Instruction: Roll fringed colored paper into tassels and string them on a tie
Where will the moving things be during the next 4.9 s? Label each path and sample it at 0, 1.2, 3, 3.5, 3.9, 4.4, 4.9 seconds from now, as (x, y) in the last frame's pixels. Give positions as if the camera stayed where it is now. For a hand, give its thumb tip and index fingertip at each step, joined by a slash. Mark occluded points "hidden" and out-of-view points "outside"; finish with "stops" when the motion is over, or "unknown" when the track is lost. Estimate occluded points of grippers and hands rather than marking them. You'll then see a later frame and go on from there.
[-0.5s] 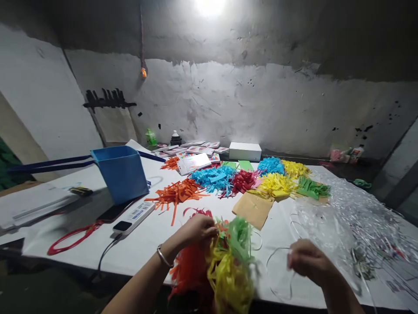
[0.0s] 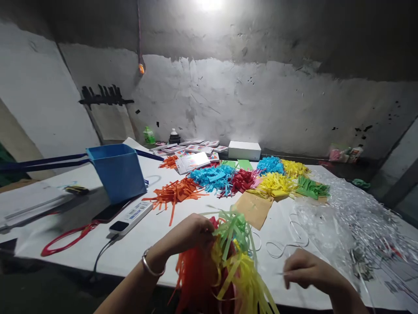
multicolored paper tassel garland on white string: (222, 262) (233, 233) (235, 287) (213, 273) (232, 290) (233, 277) (247, 297)
left hand: (218, 239)/(213, 244) (235, 224)/(237, 226) (243, 255)/(243, 265) (253, 258)/(250, 269) (247, 299)/(251, 297) (265, 311)/(259, 291) outside/(253, 262)
right hand: (289, 266)/(296, 272) (253, 239)/(248, 250) unknown

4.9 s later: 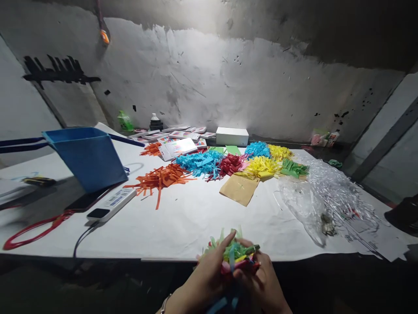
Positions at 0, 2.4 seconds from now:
multicolored paper tassel garland on white string: (232, 260) (222, 218)
left hand: (238, 275)/(238, 232) (218, 227)/(219, 224)
right hand: (237, 273)/(234, 250) (250, 259)/(241, 258)

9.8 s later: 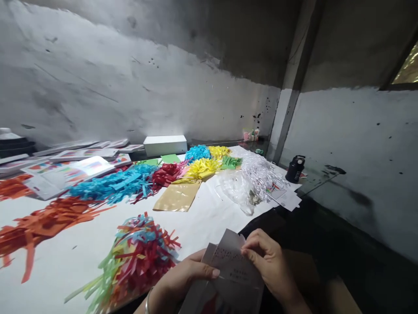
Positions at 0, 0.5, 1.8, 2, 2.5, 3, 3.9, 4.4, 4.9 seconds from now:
flat tassel bunting packaging box: (225, 279) (249, 289) (263, 283) (269, 287) (273, 291) (276, 293) (263, 286) (257, 280) (267, 252)
left hand: (216, 278)/(229, 259) (242, 281)/(252, 272) (255, 277)/(271, 269) (255, 280)/(273, 272) (264, 290)/(278, 280) (265, 291)/(276, 281) (255, 282)/(272, 273) (249, 261)/(259, 253) (265, 275)/(264, 246)
right hand: (243, 248)/(245, 256) (279, 265)/(273, 258) (291, 267)/(292, 251) (293, 270)/(289, 256) (300, 283)/(297, 272) (319, 267)/(298, 280) (285, 276)/(282, 279) (326, 293)/(330, 278) (253, 291)/(251, 268)

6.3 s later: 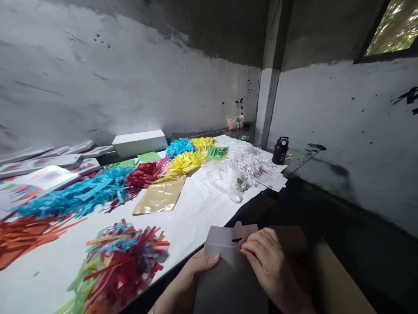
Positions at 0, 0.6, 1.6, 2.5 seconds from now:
flat tassel bunting packaging box: (231, 272) (232, 272) (182, 282) (172, 287)
left hand: (221, 256)/(233, 245) (222, 251)/(231, 242) (173, 282)/(172, 292) outside/(161, 281)
right hand: (247, 246)/(243, 254) (247, 250)/(244, 258) (196, 296)/(188, 284) (163, 313)/(167, 313)

